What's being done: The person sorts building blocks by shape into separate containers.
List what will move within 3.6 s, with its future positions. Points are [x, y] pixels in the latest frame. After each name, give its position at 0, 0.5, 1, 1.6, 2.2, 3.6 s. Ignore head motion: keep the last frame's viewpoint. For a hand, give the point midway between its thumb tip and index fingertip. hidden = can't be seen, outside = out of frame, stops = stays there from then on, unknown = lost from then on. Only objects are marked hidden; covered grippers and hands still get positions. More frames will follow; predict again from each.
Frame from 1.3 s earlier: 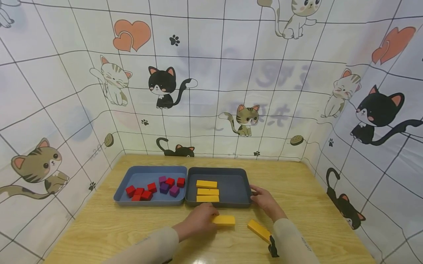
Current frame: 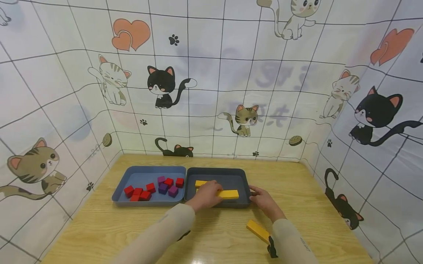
long yellow block: [258, 230] [258, 230] [258, 230] [258, 230] [261, 232] [230, 205]
left hand: [225, 195] [231, 196] [235, 198] [249, 219] [259, 233] [227, 206]

